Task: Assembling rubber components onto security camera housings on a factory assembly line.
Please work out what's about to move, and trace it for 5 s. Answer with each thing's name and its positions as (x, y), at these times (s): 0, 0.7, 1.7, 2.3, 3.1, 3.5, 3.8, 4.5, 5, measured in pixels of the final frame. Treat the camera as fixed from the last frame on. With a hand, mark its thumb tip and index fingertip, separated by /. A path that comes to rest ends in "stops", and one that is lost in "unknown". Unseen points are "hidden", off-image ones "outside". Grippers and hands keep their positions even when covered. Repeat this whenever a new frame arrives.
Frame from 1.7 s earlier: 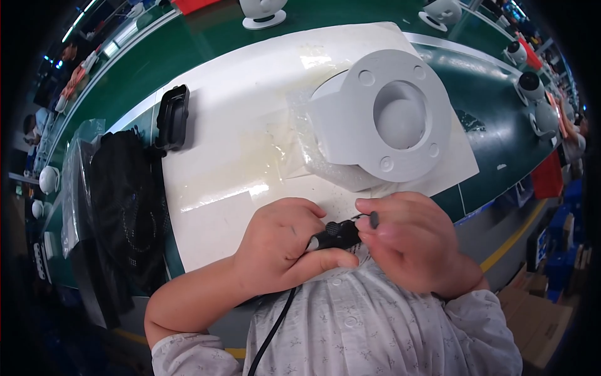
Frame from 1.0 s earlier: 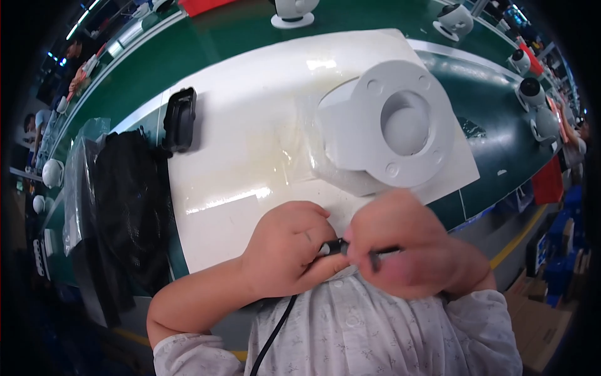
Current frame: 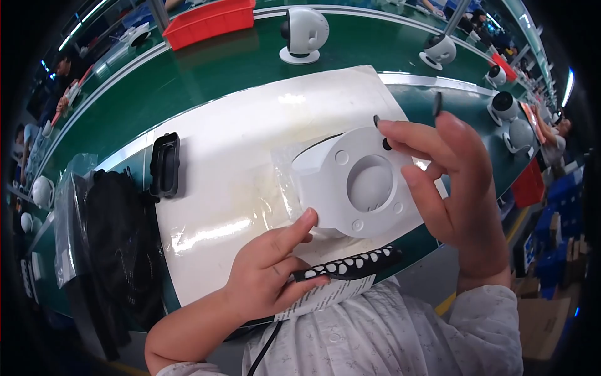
white security camera: (355, 182) (355, 182) (355, 182) (355, 182) (355, 182) (355, 182) (355, 182) (371, 181) (373, 51)
round black rubber pad: (377, 121) (348, 163) (346, 154) (346, 154) (346, 154) (346, 154) (346, 154) (346, 154) hidden
round black rubber pad: (438, 103) (334, 99) (363, 220) (360, 225) (360, 225) (360, 225) (360, 225) (360, 225) hidden
left hand: (319, 280)/(295, 273) (319, 281)/(299, 273) (323, 281)/(308, 263) (329, 287)/(312, 272) (331, 293)/(315, 271) (328, 292)/(303, 272) (328, 292)/(302, 273) (325, 291)/(311, 269) (305, 278)/(291, 261)
right hand: (407, 173)/(431, 94) (379, 173)/(339, 132) (379, 222)/(382, 218) (369, 289)/(374, 257) (407, 211)/(415, 204) (408, 215)/(410, 207) (410, 215)/(412, 207) (417, 212)/(411, 181) (370, 83)/(368, 76)

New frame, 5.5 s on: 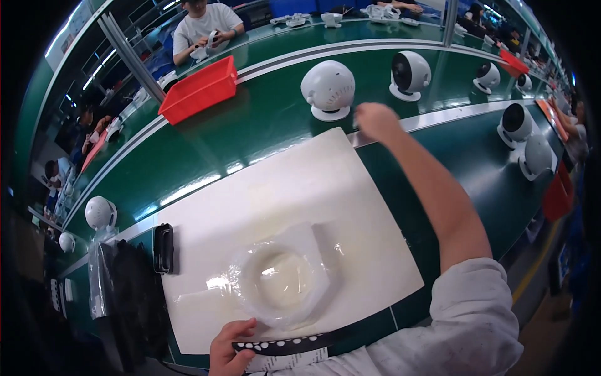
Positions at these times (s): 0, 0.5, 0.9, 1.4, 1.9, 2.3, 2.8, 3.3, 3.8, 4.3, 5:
black rubber pad sheet: (286, 352) (294, 353) (295, 346) (293, 348) (306, 344) (305, 344) (297, 351) (285, 357) (276, 362) (281, 361) (306, 352)
white security camera: (410, 74) (414, 75) (306, 238) (273, 297) stops
round black rubber pad: hidden hidden hidden hidden hidden hidden hidden (303, 340) (297, 346) (295, 341) (261, 215)
round black rubber pad: hidden hidden hidden hidden hidden hidden (300, 338) (305, 358) (296, 363) (323, 371) (252, 202)
left hand: (253, 354)/(251, 324) (262, 363)/(261, 339) (268, 346)/(272, 334) (260, 347)/(265, 335) (290, 354)/(280, 341) (290, 351)/(281, 347) (293, 351)/(281, 348) (289, 354)/(275, 355) (286, 361)/(274, 348) (288, 360)/(274, 356) (297, 352)/(283, 347)
right hand: (356, 115)/(361, 114) (409, 95)/(407, 91) (354, 187)/(334, 174) (336, 301)/(335, 289) (325, 342)/(313, 321) (321, 339)/(315, 323) (317, 343)/(299, 348) (307, 361)/(284, 370) (292, 366)/(267, 373) (299, 369)/(282, 367) (289, 277)/(259, 195)

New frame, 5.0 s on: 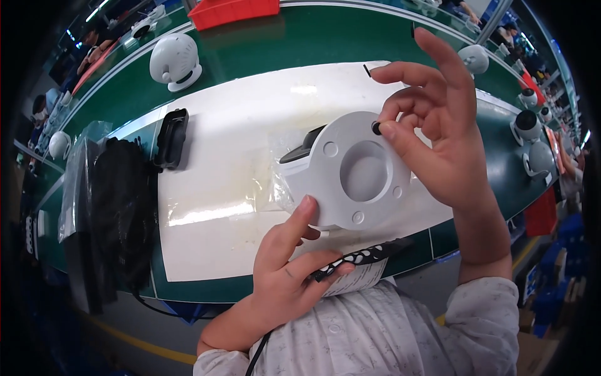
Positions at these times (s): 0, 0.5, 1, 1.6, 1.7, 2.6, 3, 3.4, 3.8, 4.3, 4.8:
black rubber pad sheet: (361, 263) (361, 262) (358, 264) (357, 268) (358, 268) (361, 278) (347, 287) (362, 269) (364, 266) (369, 267) (335, 263)
white security camera: (349, 171) (349, 171) (349, 171) (349, 171) (349, 171) (349, 171) (349, 171) (349, 171) (349, 171) (349, 171) (411, 49)
round black rubber pad: (367, 70) (356, 138) (336, 144) (336, 144) (336, 144) (336, 144) (336, 144) (336, 144) (336, 144) (336, 144) hidden
round black rubber pad: (413, 31) (367, 60) (316, 98) (360, 219) (361, 219) (361, 214) (361, 214) (361, 214) (361, 214) (361, 214) hidden
left hand: (344, 266)/(333, 255) (343, 265)/(332, 253) (343, 266)/(331, 255) (345, 266)/(330, 253) (344, 267)/(328, 254) (353, 307)/(338, 281) (352, 304)/(332, 277) (349, 282)/(324, 261) (349, 277)/(323, 261) (349, 279)/(328, 261) (308, 272)/(291, 254)
right hand: (397, 129)/(420, 29) (370, 144)/(382, 39) (370, 173)/(324, 119) (367, 222)/(373, 216) (368, 222)/(372, 213) (366, 283)/(364, 261) (361, 292)/(355, 289) (414, 188)/(416, 181) (419, 214)/(412, 192) (419, 202)/(417, 162) (416, 68)/(414, 60)

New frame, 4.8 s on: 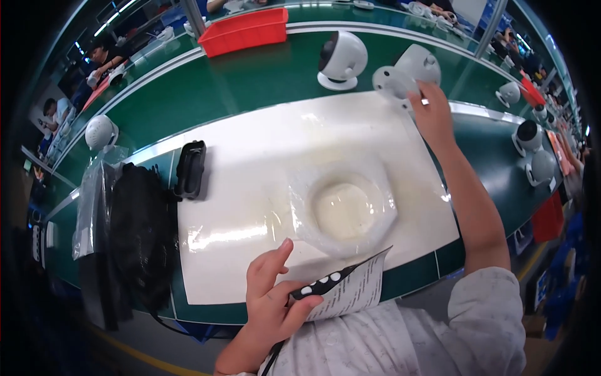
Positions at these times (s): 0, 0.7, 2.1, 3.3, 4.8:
black rubber pad sheet: (346, 286) (341, 281) (331, 324) (352, 306) (340, 305)
white security camera: (408, 75) (504, 119) stops
white security camera: (342, 60) (356, 57) (355, 218) stops
left hand: (321, 295)/(305, 280) (318, 293)/(303, 278) (337, 331)/(325, 314) (332, 313)/(334, 300) (319, 307)/(329, 290)
right hand: (414, 93)/(412, 84) (335, 90)/(339, 77) (346, 329)/(330, 321) (362, 314)/(357, 292) (352, 305)/(344, 298)

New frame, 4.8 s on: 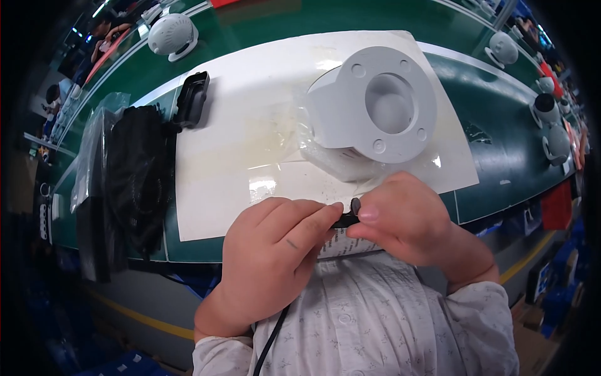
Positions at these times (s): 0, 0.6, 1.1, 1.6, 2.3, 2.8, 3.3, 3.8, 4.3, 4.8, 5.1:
black rubber pad sheet: (347, 230) (335, 244) (344, 241) (361, 235) (370, 206) (369, 207) (366, 210) (367, 208) (367, 209) (369, 219) (375, 224)
round black rubber pad: hidden hidden (349, 212) (383, 220) (405, 48) (387, 66) (355, 78) stops
round black rubber pad: (355, 206) (350, 221) (395, 245) (423, 186) outside (391, 9) (339, 34) (380, 150) (376, 151) stops
left hand: (322, 235)/(335, 209) (333, 256)/(335, 234) (333, 244)/(336, 230) (322, 246)/(331, 230) (333, 192)/(338, 176) (330, 195)/(334, 178) (326, 196)/(335, 176) (325, 191)/(337, 171) (329, 193)/(333, 176) (330, 210)/(338, 192) (341, 222)/(345, 205)
right hand: (361, 233)/(352, 213) (360, 249)/(348, 227) (359, 241)/(347, 224) (388, 230)/(388, 200) (416, 73)/outside (399, 69)/outside (385, 98)/(351, 52) (396, 149)/(395, 147) (398, 155)/(393, 144) (385, 228)/(384, 190) (386, 223)/(391, 200)

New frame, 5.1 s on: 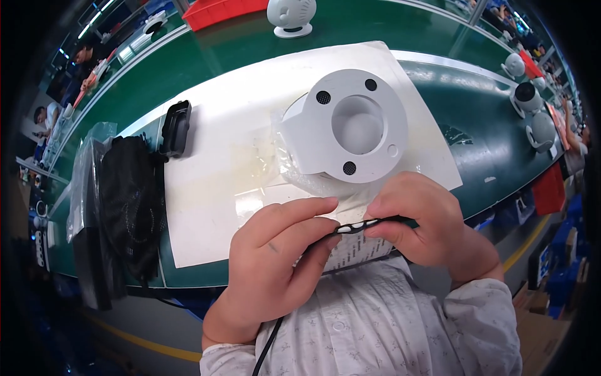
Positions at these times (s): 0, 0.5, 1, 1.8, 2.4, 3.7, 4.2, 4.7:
black rubber pad sheet: (359, 239) (362, 234) (360, 233) (357, 226) (342, 234) (302, 228) (300, 228) (300, 235)
white security camera: (347, 127) (347, 127) (347, 127) (347, 127) (350, 119) (327, 13) (313, 19) (317, 18)
left hand: (327, 240)/(328, 224) (317, 233)/(323, 218) (315, 233)/(320, 219) (315, 222)/(315, 209) (305, 232)/(302, 216) (276, 211)/(280, 208) (275, 211)/(277, 206) (271, 215)/(273, 209)
right hand: (370, 236)/(371, 215) (395, 237)/(412, 203) (404, 221)/(419, 187) (403, 184)/(390, 164) (392, 86)/(429, 31) (295, 28)/(258, 19) (296, 49)/(259, 38) (372, 38)/(371, 18)

